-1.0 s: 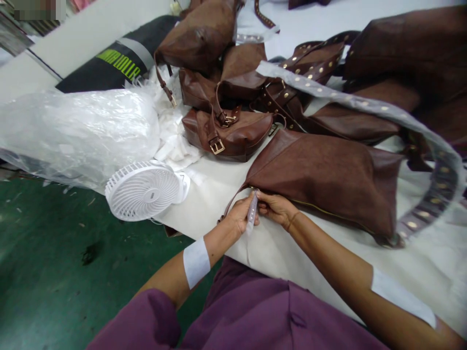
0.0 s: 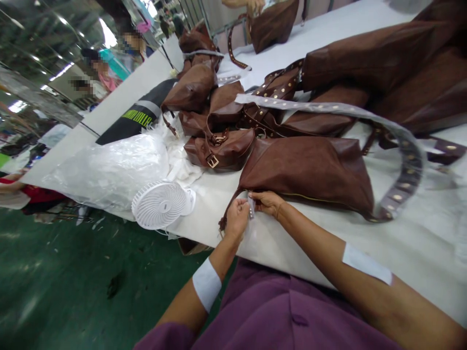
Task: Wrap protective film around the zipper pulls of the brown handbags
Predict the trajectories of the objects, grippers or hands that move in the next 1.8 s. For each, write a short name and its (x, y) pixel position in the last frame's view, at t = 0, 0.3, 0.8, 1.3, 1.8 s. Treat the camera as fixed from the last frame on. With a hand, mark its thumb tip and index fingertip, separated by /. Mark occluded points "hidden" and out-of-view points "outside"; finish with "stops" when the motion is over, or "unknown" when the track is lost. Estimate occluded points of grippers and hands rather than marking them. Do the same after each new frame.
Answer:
small clear plastic film sleeve: (250, 211) (252, 215) (257, 221) (256, 229) (255, 234)
left hand: (248, 206)/(246, 203) (255, 195)/(252, 200) (258, 198)/(253, 201) (255, 204)/(251, 207) (260, 202)/(254, 206)
right hand: (248, 196)/(250, 195) (247, 194)/(253, 196) (252, 197)/(253, 200) stops

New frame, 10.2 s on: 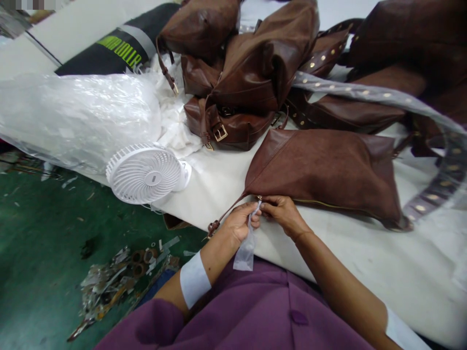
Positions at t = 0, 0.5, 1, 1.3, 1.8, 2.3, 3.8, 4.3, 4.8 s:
brown handbag with film-covered studded strap: (323, 173) (323, 172) (321, 173) (317, 174) (275, 177) (292, 179) (307, 174) (313, 176) (317, 175)
small clear plastic film sleeve: (247, 245) (249, 247) (244, 245) (244, 247) (252, 232) (262, 231) (271, 243) (256, 217) (255, 211)
left hand: (261, 203)/(257, 206) (260, 204)/(253, 207) (258, 204)/(249, 206) (257, 206)/(248, 204) (254, 206)/(249, 203) (248, 216)/(249, 206) (245, 215)/(244, 217) (250, 215)/(250, 217) (252, 209)/(252, 210)
right hand: (259, 204)/(256, 203) (258, 202)/(257, 204) (264, 205)/(265, 204) (267, 210)/(266, 209) unknown

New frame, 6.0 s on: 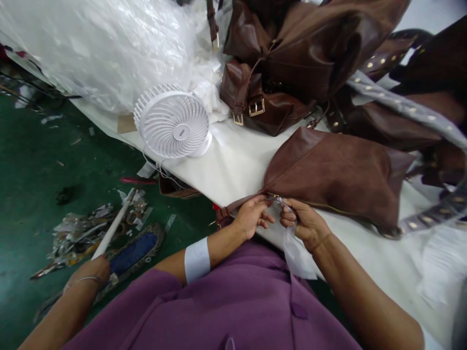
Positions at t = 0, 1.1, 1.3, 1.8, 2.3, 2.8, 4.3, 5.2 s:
brown handbag with film-covered studded strap: (337, 177) (339, 175) (339, 175) (350, 179) (350, 180) (348, 181) hidden hidden
small clear plastic film sleeve: (293, 243) (282, 229) (274, 205) (288, 235) (287, 237) hidden hidden hidden
left hand: (272, 208)/(274, 200) (272, 207)/(268, 212) (278, 203)/(273, 207) (273, 198)/(273, 196) (275, 208)/(281, 205) (282, 204)/(282, 207) unknown
right hand: (281, 203)/(286, 205) (276, 200)/(280, 207) (277, 202)/(279, 209) (276, 204)/(278, 210) (278, 206)/(281, 211) (283, 210)/(281, 213) unknown

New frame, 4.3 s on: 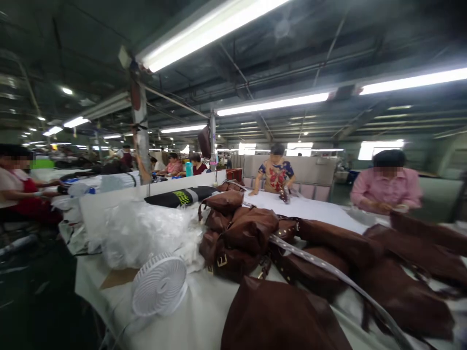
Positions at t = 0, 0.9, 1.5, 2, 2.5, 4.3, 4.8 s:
brown handbag with film-covered studded strap: hidden hidden (281, 320) (295, 331) (299, 334) (282, 346) (419, 277)
small clear plastic film sleeve: hidden hidden hidden outside outside outside (400, 317)

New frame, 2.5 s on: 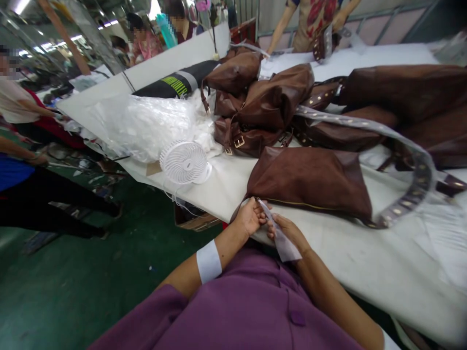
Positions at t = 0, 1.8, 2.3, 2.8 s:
brown handbag with film-covered studded strap: (310, 182) (288, 191) outside outside
small clear plastic film sleeve: (280, 236) (269, 216) outside hidden
left hand: (254, 197)/(264, 203) (270, 182)/(262, 183) (460, 93)/(439, 86) (329, 101)/(335, 72)
right hand: (270, 214)/(269, 218) (424, 171)/(411, 157) unknown

